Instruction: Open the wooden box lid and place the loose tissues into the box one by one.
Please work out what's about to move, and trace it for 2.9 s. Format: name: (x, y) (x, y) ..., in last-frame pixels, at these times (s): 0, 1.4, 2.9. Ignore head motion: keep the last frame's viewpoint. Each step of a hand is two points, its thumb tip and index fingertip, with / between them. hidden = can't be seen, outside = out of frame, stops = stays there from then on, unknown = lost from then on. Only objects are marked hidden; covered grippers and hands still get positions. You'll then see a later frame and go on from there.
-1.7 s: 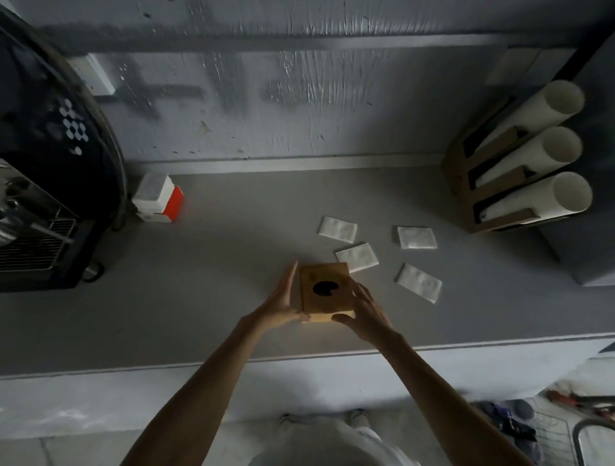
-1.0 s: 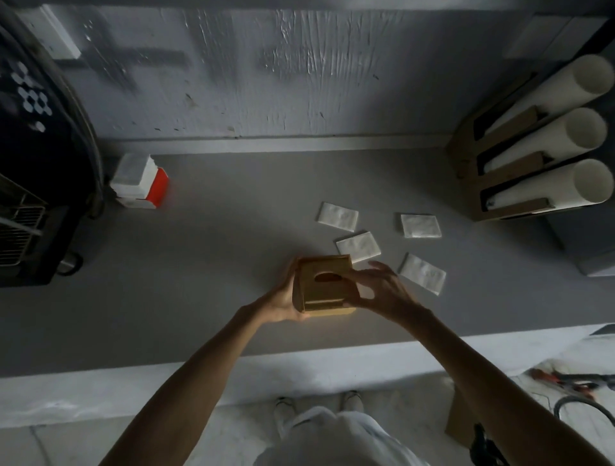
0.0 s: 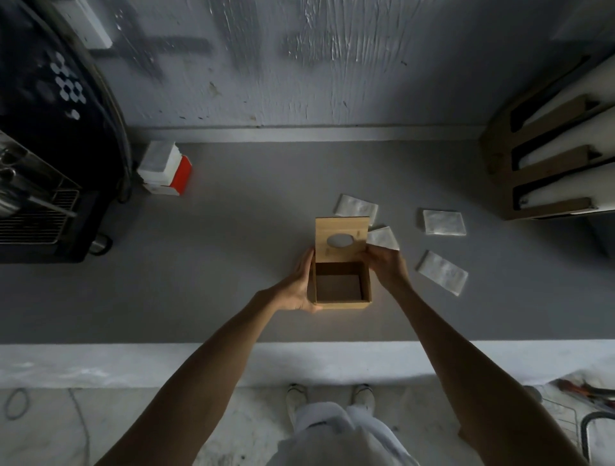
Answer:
folded white tissue: (443, 272) (439, 271) (330, 288)
left hand: (322, 311)/(309, 246) (328, 307)/(324, 244) (329, 310)/(316, 248)
right hand: (360, 255)/(361, 252) (452, 273)/(456, 266) (343, 286)/(346, 286)

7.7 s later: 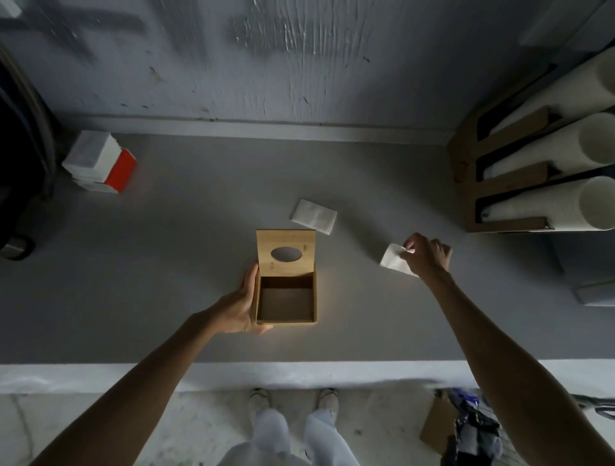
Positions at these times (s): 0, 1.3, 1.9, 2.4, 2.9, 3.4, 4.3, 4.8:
folded white tissue: (399, 259) (274, 302) (281, 303) (286, 303) (286, 303) (286, 303) hidden hidden
folded white tissue: (314, 216) (314, 216) (314, 216) (314, 216) (312, 219) (358, 261) (277, 303) (273, 305)
right hand: (401, 253)/(405, 250) (283, 300)/(281, 286) (271, 312)/(268, 296) (334, 227)/(325, 223) (318, 223)/(323, 213) (358, 255)/(366, 246) (283, 294)/(279, 284) (274, 310)/(276, 291)

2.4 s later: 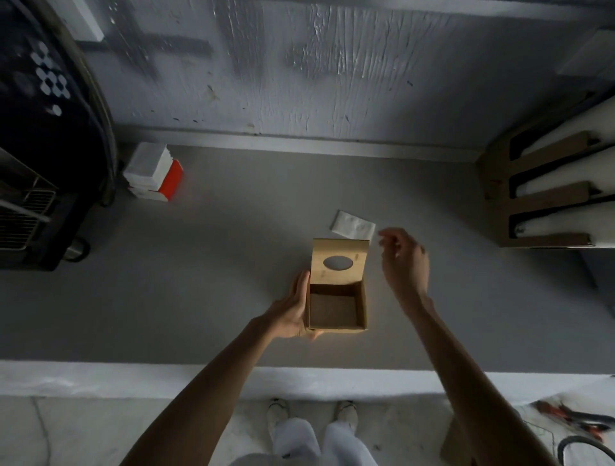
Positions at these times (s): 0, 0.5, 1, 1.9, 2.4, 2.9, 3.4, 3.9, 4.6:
folded white tissue: (353, 226) (350, 230) (407, 272) (324, 310) (319, 313) (323, 312) (326, 311) stops
left hand: (320, 330)/(306, 268) (319, 334)/(300, 271) (321, 334)/(302, 268) (322, 337)/(308, 266) (320, 333)/(306, 268) (319, 331)/(304, 268) (322, 314)/(309, 274) (319, 338)/(313, 267) (314, 299)/(304, 283)
right hand: (389, 239)/(380, 234) (357, 235)/(361, 225) (409, 266)/(413, 257) (332, 302)/(325, 292) (321, 317)/(322, 299) (309, 311)/(314, 297) (311, 311)/(313, 297) (348, 311)/(341, 301) (348, 309)/(349, 307)

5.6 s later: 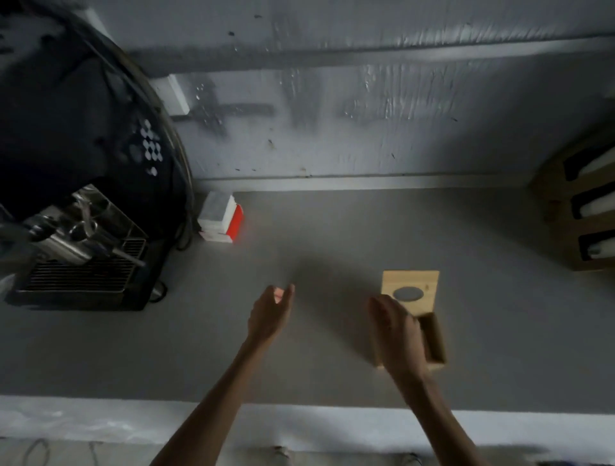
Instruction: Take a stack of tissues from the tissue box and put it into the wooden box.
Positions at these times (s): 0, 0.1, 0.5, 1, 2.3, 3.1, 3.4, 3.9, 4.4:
stack of white tissues: (217, 211) (217, 211) (217, 211) (219, 218) (226, 242) (302, 368) (300, 363) (300, 371) (303, 370)
left hand: (295, 284)/(288, 303) (249, 260)/(251, 275) (203, 219)/(208, 236) (205, 214)/(213, 230) (219, 246)/(227, 236) (276, 379)/(298, 351) (285, 373)/(288, 342) (287, 377)/(287, 352) (295, 376)/(291, 352)
right hand: (372, 306)/(370, 310) (308, 281)/(307, 286) (229, 194)/(230, 203) (218, 200)/(227, 206) (241, 241)/(238, 229) (319, 378)/(313, 334) (308, 376)/(314, 341) (306, 381)/(314, 354) (309, 383)/(319, 351)

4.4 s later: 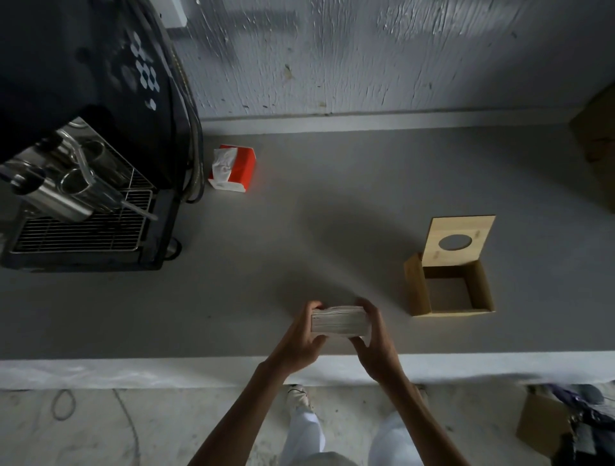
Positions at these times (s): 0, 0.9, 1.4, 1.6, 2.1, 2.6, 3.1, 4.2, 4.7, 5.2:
stack of white tissues: (340, 322) (354, 340) (512, 321) (491, 281) (471, 287) (463, 288) stops
left hand: (332, 328)/(326, 305) (336, 339)/(338, 321) (474, 318)/(473, 307) (468, 279)/(471, 269) (433, 283)/(448, 285) (425, 278)/(423, 272) (426, 282)/(421, 281) (447, 322)/(440, 295) (434, 323)/(433, 294) (435, 292)/(443, 279)
right hand: (345, 333)/(356, 303) (376, 335)/(360, 327) (555, 326)/(504, 302) (506, 278)/(494, 273) (483, 279)/(477, 277) (486, 282)/(478, 276) (475, 282)/(487, 272) (484, 325)/(474, 292) (485, 334)/(475, 288) (475, 308)/(466, 282)

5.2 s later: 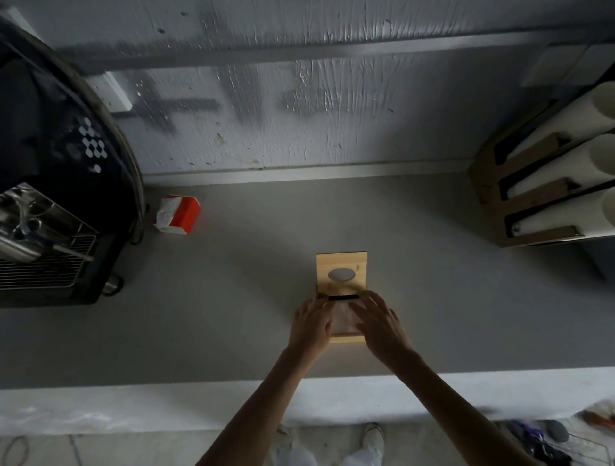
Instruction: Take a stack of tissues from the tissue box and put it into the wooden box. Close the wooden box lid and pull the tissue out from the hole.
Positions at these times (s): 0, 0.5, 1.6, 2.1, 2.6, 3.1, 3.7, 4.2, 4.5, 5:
wooden box with hinged lid: (342, 292) (342, 292) (342, 292) (344, 297) (344, 307) (341, 301) (339, 304) (333, 304) stops
left hand: (326, 319)/(334, 307) (328, 320)/(330, 310) (310, 268)/(317, 280) (316, 291)/(331, 288) (322, 321)/(321, 289) (346, 334)/(324, 284) (350, 332)/(330, 293) (344, 334)/(323, 285) stops
right hand: (363, 333)/(354, 310) (362, 322)/(359, 306) (386, 269)/(367, 275) (364, 280)/(360, 286) (362, 317)/(358, 297) (348, 308)/(353, 313) (341, 292)/(342, 303) (349, 317)/(351, 319) (350, 314)/(356, 311) (341, 314)/(349, 311)

